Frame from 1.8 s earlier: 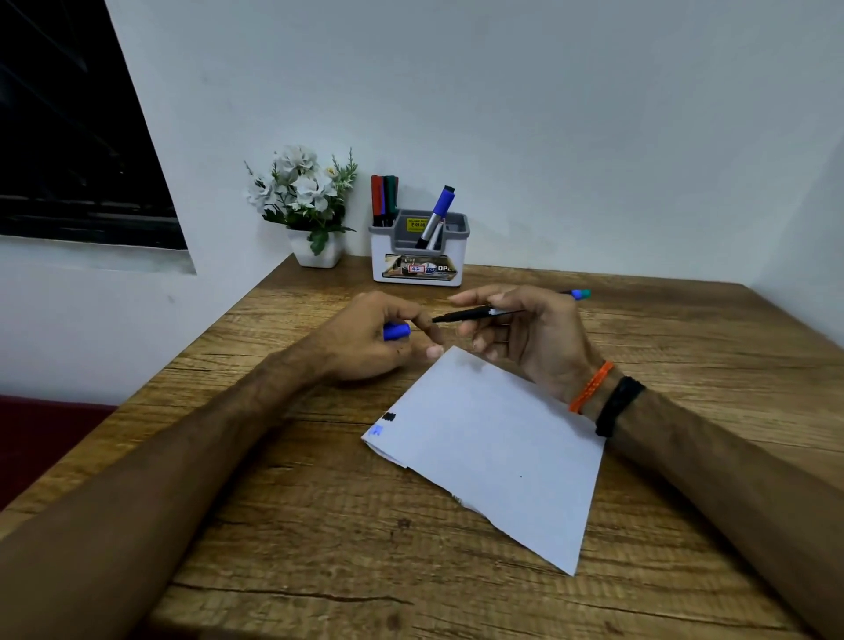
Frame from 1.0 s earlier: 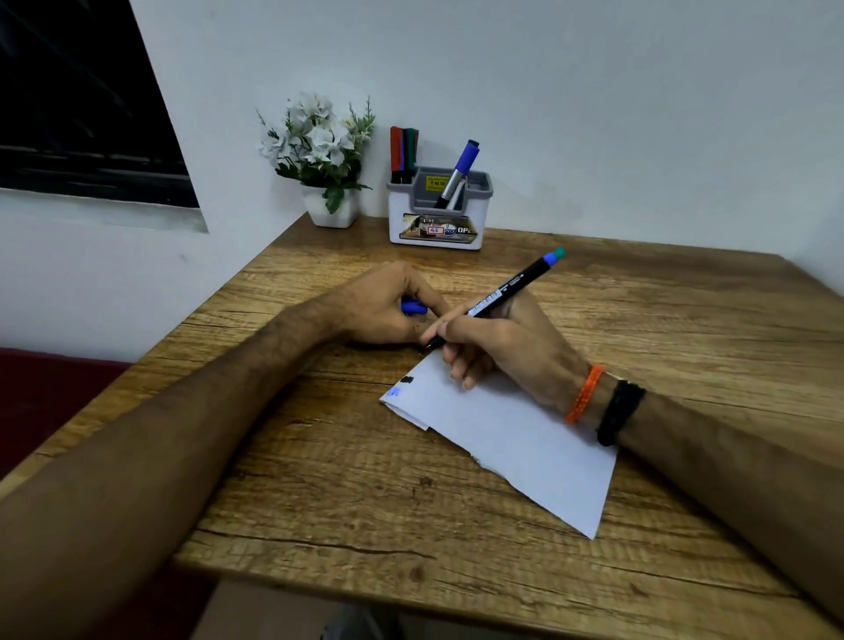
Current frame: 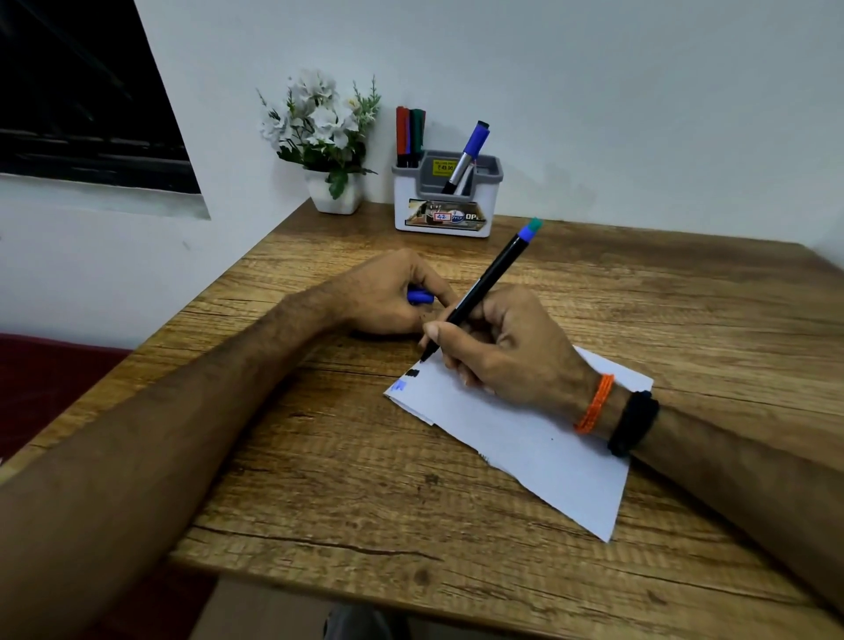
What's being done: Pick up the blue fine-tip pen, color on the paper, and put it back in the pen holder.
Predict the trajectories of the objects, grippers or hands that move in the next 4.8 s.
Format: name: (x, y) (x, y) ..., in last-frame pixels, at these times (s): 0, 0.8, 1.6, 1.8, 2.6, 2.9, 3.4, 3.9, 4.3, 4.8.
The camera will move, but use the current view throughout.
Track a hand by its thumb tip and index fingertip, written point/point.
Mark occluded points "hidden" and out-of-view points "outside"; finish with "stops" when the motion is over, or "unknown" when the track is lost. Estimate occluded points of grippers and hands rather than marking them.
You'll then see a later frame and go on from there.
blue fine-tip pen: (481, 289) (484, 289) (485, 293) (487, 291) (493, 286) (529, 264) (542, 256) (511, 272) (500, 268) (504, 272)
blue pen cap: (419, 296) (420, 297) (420, 298) (419, 299) (419, 299) (418, 291) (424, 264) (433, 267) (433, 260) (440, 266)
left hand: (451, 325)/(476, 319) (449, 325)/(477, 318) (451, 328)/(477, 318) (451, 329)/(477, 321) (438, 329)/(471, 324) (463, 320)/(476, 310) (434, 271)/(446, 266) (449, 275)/(461, 269) (450, 269)/(454, 261) (452, 272)/(458, 268)
right hand: (429, 324)/(430, 347) (432, 324)/(431, 344) (430, 329)/(431, 347) (433, 326)/(433, 344) (439, 317)/(436, 336) (467, 281)/(452, 295) (504, 254)/(507, 255) (510, 254)/(482, 256) (492, 262)/(486, 266) (490, 268)/(483, 264)

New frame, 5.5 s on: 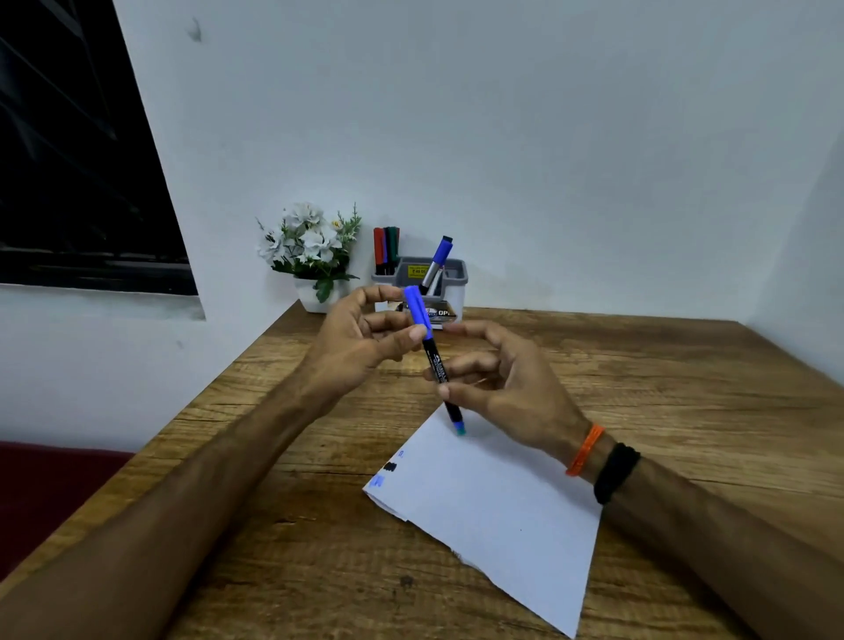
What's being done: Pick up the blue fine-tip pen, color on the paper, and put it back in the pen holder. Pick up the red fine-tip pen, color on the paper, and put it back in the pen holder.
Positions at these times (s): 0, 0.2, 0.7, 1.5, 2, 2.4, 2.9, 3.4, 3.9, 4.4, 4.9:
blue fine-tip pen: (435, 362) (438, 363) (458, 315) (466, 222) (453, 268) stops
blue pen cap: (417, 310) (433, 310) (459, 269) (473, 188) (454, 249) stops
red fine-tip pen: (380, 265) (380, 265) (380, 265) (380, 265) (380, 265) (380, 265) (381, 261) (392, 211) (465, 370) (459, 349) (456, 351)
red pen cap: (378, 245) (378, 245) (378, 245) (378, 245) (378, 245) (378, 245) (381, 238) (403, 177) (431, 321) (420, 335) (405, 354)
left hand: (421, 335)/(404, 295) (432, 334)/(412, 291) (413, 353)/(391, 325) (415, 357)/(387, 336) (415, 357)/(387, 335) (414, 357)/(384, 337) (414, 357)/(383, 335) (413, 355)/(384, 333) (409, 295)/(426, 319) (406, 318)/(411, 324) (436, 356)/(440, 349)
right hand: (440, 392)/(444, 324) (431, 392)/(449, 269) (445, 337)/(465, 237) (454, 241)/(485, 170) (447, 230)/(449, 211) (375, 244)/(384, 222) (370, 252)/(383, 231) (393, 183)/(412, 177) (429, 333)/(438, 326) (454, 358)/(459, 352) (457, 351)/(458, 350)

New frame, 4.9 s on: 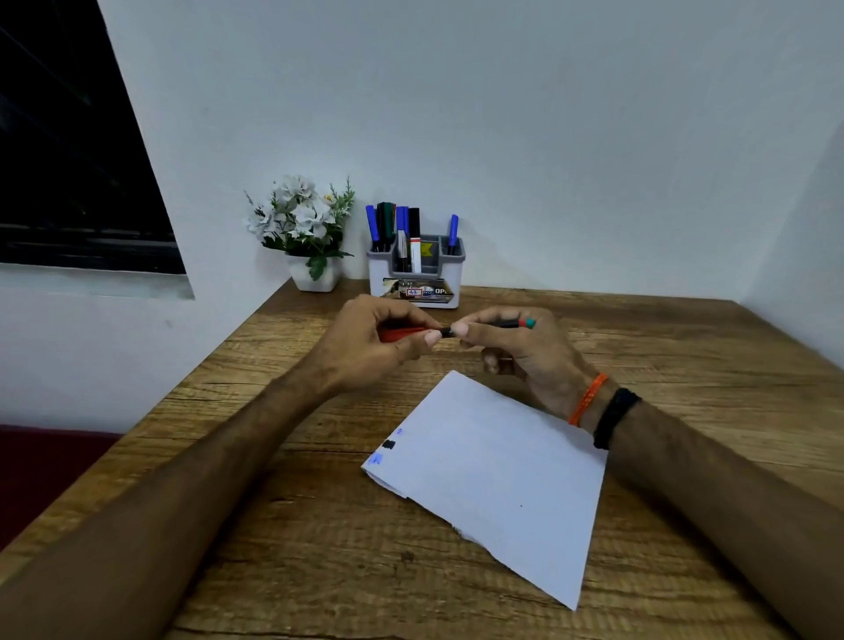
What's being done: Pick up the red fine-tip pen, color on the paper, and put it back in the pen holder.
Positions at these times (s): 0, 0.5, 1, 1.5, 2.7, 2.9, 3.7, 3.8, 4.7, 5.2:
red fine-tip pen: (455, 330) (471, 338) (478, 335) (508, 324) (470, 364) (468, 367) stops
red pen cap: (402, 334) (409, 342) (416, 351) (391, 360) stops
left hand: (435, 335)/(438, 329) (454, 346)/(458, 355) (466, 350)/(451, 349) (440, 372)/(436, 364) (426, 395)/(448, 378) stops
right hand: (457, 330)/(457, 329) (442, 329)/(462, 347) (446, 330)/(460, 339) (455, 325)/(447, 338) (424, 398)/(418, 408) (423, 401)/(416, 411) (420, 404)/(416, 413) stops

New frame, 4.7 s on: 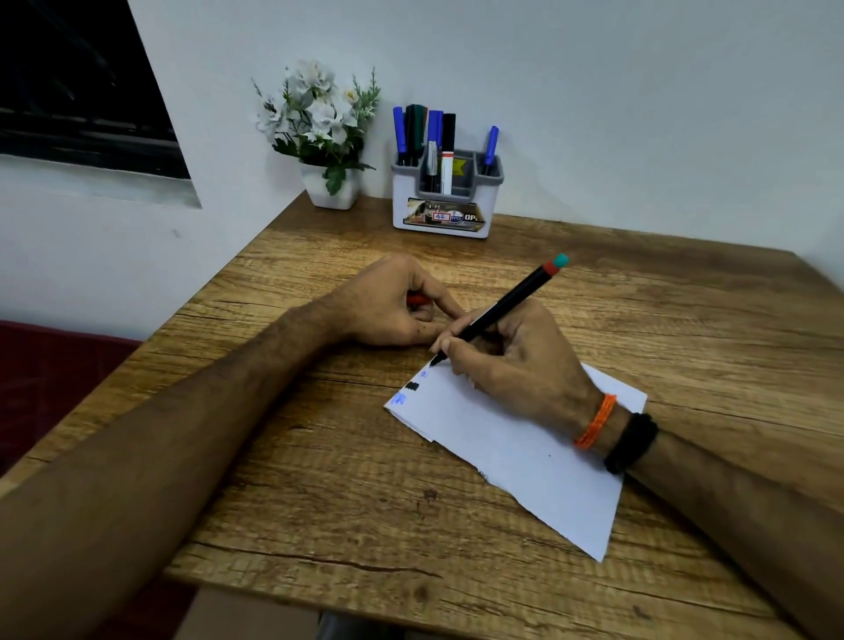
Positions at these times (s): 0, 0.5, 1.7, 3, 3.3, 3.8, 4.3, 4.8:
red fine-tip pen: (500, 310) (499, 309) (543, 273) (485, 281) (483, 282) (474, 271) (484, 265) (516, 153)
red pen cap: (418, 300) (419, 299) (424, 268) (433, 261) (435, 260) (456, 213) (490, 207) (530, 109)
left hand: (449, 334)/(472, 318) (452, 335)/(472, 320) (440, 277)/(452, 259) (451, 262)/(457, 264) (451, 262)/(460, 263) (468, 232)/(443, 182) (478, 238)/(452, 184) (451, 265)/(416, 242)
right hand: (446, 341)/(439, 350) (444, 340)/(437, 347) (513, 262)/(513, 266) (499, 279)/(497, 285) (493, 282)/(498, 288) (474, 293)/(493, 213) (479, 284)/(511, 152) (503, 177)/(548, 64)

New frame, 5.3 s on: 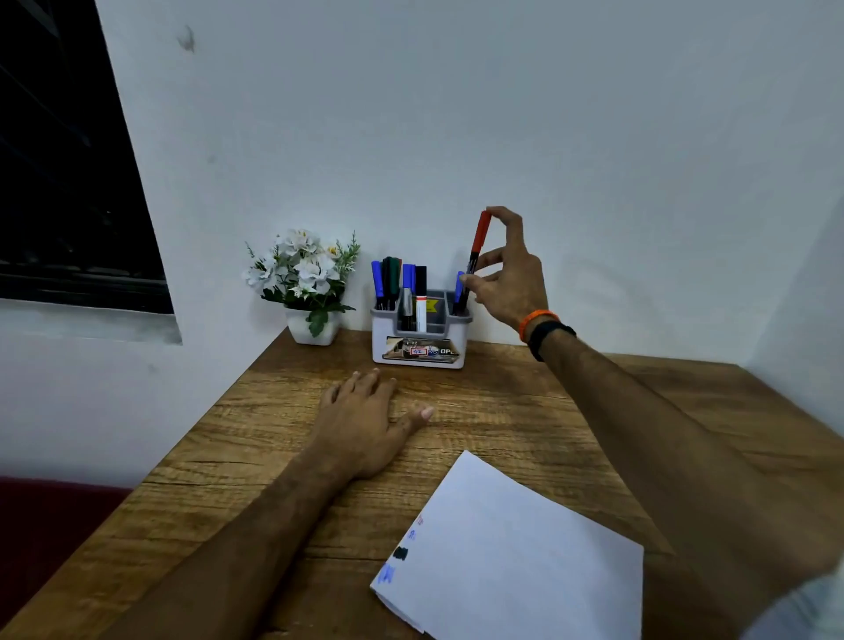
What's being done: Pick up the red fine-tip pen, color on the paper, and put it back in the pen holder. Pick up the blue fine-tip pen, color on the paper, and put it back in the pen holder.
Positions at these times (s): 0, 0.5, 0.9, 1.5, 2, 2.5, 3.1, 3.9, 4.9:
red fine-tip pen: (472, 263) (461, 301) stops
red pen cap: (481, 231) (465, 281) stops
blue fine-tip pen: (380, 300) (380, 300) (380, 300) (378, 299) (391, 252) (497, 400) (490, 419) (506, 423) (531, 414)
blue pen cap: (377, 278) (377, 278) (377, 278) (374, 279) (400, 220) (457, 352) (440, 418) (449, 440) (415, 426)
left hand: (428, 408)/(397, 378) (428, 407)/(396, 378) (427, 407)/(394, 381) (427, 406)/(392, 380) (427, 405)/(393, 378) (439, 360)/(443, 364) (459, 422)/(455, 407) (483, 434)/(478, 445) (470, 443)/(457, 427)
right hand: (463, 281)/(490, 214) (450, 281)/(459, 253) (380, 286)/(382, 260) (370, 298)/(379, 266) (384, 241)/(398, 233) (463, 377)/(462, 365) (496, 429)/(498, 417) (475, 416)/(489, 434) (513, 407)/(482, 405)

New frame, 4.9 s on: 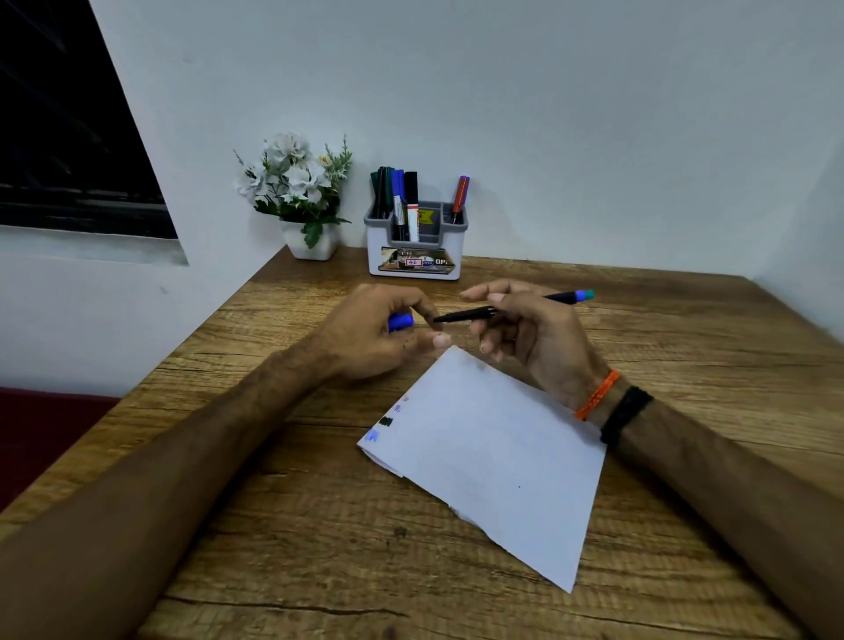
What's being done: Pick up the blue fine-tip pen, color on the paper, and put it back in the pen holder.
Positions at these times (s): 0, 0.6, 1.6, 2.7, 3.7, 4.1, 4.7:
blue fine-tip pen: (513, 307) (513, 322) (462, 324) stops
blue pen cap: (401, 321) (396, 332) (397, 341) stops
left hand: (452, 334)/(442, 323) (436, 350)/(445, 342) (422, 366)/(445, 356) stops
right hand: (493, 298)/(465, 299) (453, 338)/(436, 344) (422, 370)/(418, 383) (417, 376)/(415, 389) stops

